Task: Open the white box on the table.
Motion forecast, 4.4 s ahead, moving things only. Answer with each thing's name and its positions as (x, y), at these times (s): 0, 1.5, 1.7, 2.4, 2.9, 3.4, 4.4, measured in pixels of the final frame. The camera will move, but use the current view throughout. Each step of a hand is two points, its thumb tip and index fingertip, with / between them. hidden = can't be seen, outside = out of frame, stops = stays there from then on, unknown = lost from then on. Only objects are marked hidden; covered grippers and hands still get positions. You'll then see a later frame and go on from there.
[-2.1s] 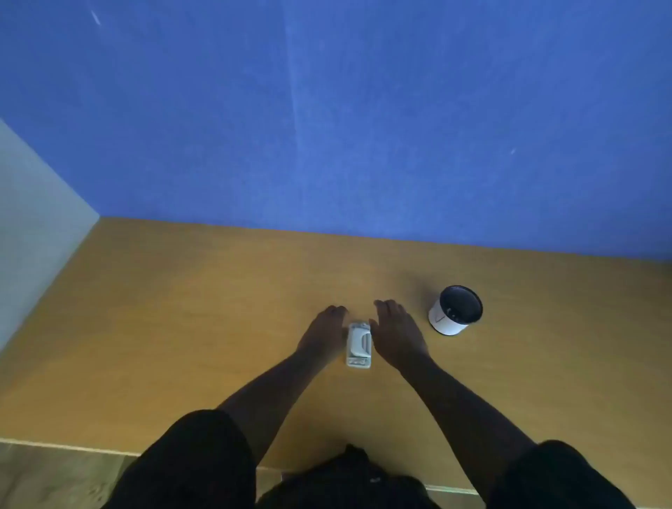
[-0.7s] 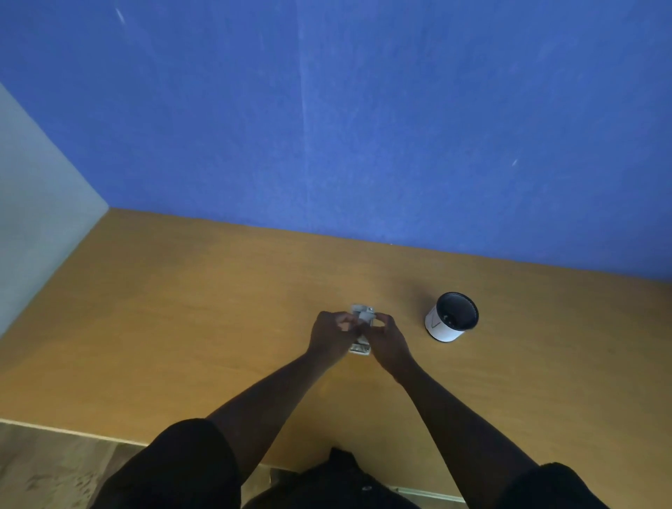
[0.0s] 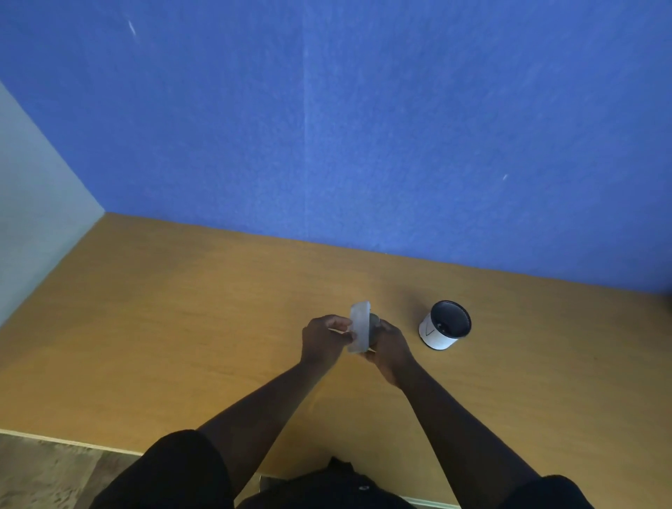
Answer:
white-grey box top (hole punch body): (372, 330) (354, 324) (354, 323) (357, 316) (354, 317) (352, 317) (362, 312)
translucent plastic box tray: (359, 326) hidden hidden hidden hidden hidden (348, 316)
left hand: (355, 335)/(350, 324) (343, 307)/(353, 310) (340, 305)/(352, 310) (346, 329)/(360, 318) (347, 335)/(361, 320) (343, 336)/(358, 317) (352, 326)/(357, 316)
right hand: (368, 335)/(359, 321) (352, 319)/(365, 298) (352, 317)/(364, 295) (357, 303)/(366, 291) (354, 306)/(361, 296) (353, 305)/(359, 293) (369, 294)/(366, 294)

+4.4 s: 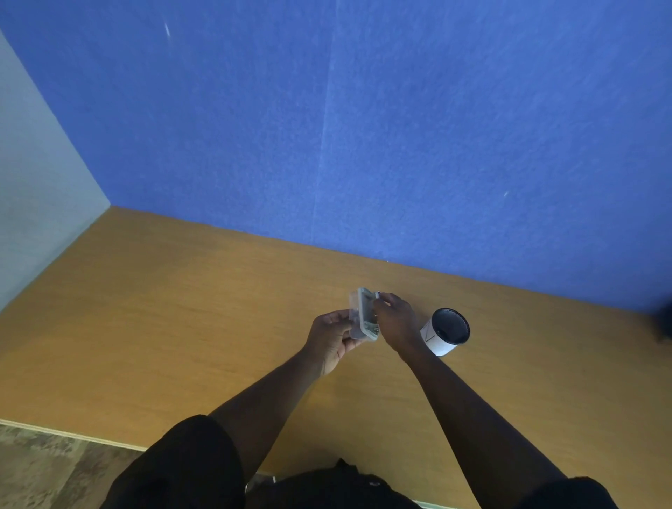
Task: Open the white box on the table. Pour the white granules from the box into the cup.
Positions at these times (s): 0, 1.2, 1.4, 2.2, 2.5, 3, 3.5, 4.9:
white-grey box top (hole punch body): (369, 314) (384, 313) (380, 328) (365, 345) (380, 344) stops
translucent plastic box tray: (356, 317) (351, 317) (337, 316) (340, 315) (366, 313) (435, 301) (455, 306) (462, 311)
left hand: (359, 327)/(364, 317) (342, 329)/(350, 320) (330, 327)/(336, 318) (331, 324)/(338, 317) (358, 322)/(366, 315) (422, 301)/(424, 308) (445, 305)/(440, 307) (453, 303)/(450, 304)
right hand: (377, 296)/(373, 297) (388, 303)/(378, 309) (384, 313)/(389, 314) (359, 340)/(375, 333) (392, 313)/(383, 312) (457, 301)/(448, 294) (475, 310)/(466, 302) (482, 320)/(472, 314)

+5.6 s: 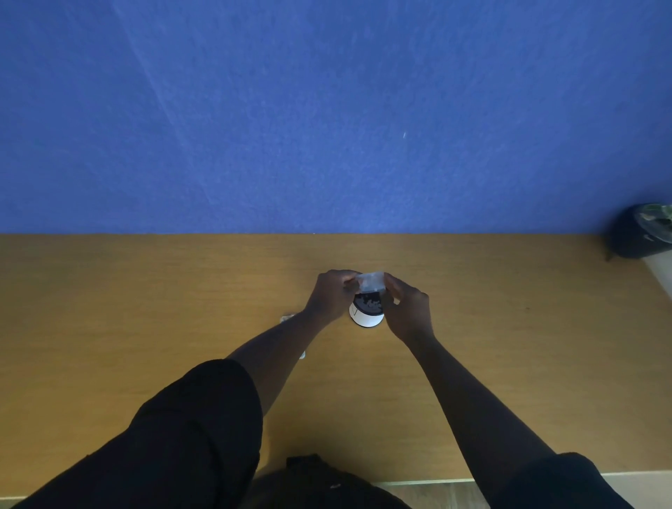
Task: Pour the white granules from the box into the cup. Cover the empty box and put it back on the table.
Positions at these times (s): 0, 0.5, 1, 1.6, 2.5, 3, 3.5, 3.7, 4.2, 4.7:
white-grey box top (hole punch body): (291, 323) (291, 323) (291, 323) (279, 335) (275, 324) (279, 327) (280, 324) (274, 325) (265, 325) (263, 328)
translucent plastic box tray: (371, 282) (354, 271) (285, 294) (229, 330) (242, 337) (265, 332) (270, 328) hidden hidden hidden
left hand: (357, 277)/(362, 278) (339, 266)/(342, 273) (278, 290)/(281, 294) (216, 334)/(224, 326) (233, 340)/(238, 333) (261, 334)/(262, 329) (272, 327)/(275, 324) (274, 318)/(274, 321) (264, 340)/(270, 321) (256, 347)/(265, 322)
right hand: (391, 288)/(383, 275) (378, 278)/(374, 269) (305, 301)/(303, 306) (271, 332)/(294, 318) (281, 308)/(273, 316) (289, 312)/(275, 321) (283, 310)/(286, 303) (277, 313)/(286, 303) (261, 311)/(278, 302) (283, 305)/(276, 310)

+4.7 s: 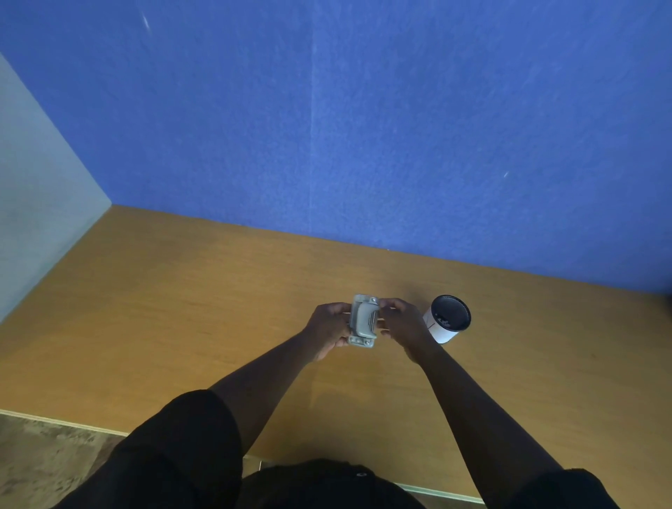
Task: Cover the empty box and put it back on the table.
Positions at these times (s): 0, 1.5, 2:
left hand: (355, 336)/(362, 316) (361, 328)/(366, 316) (364, 328)/(359, 332)
right hand: (381, 304)/(375, 307) (382, 317)/(373, 328) (367, 323)/(369, 338)

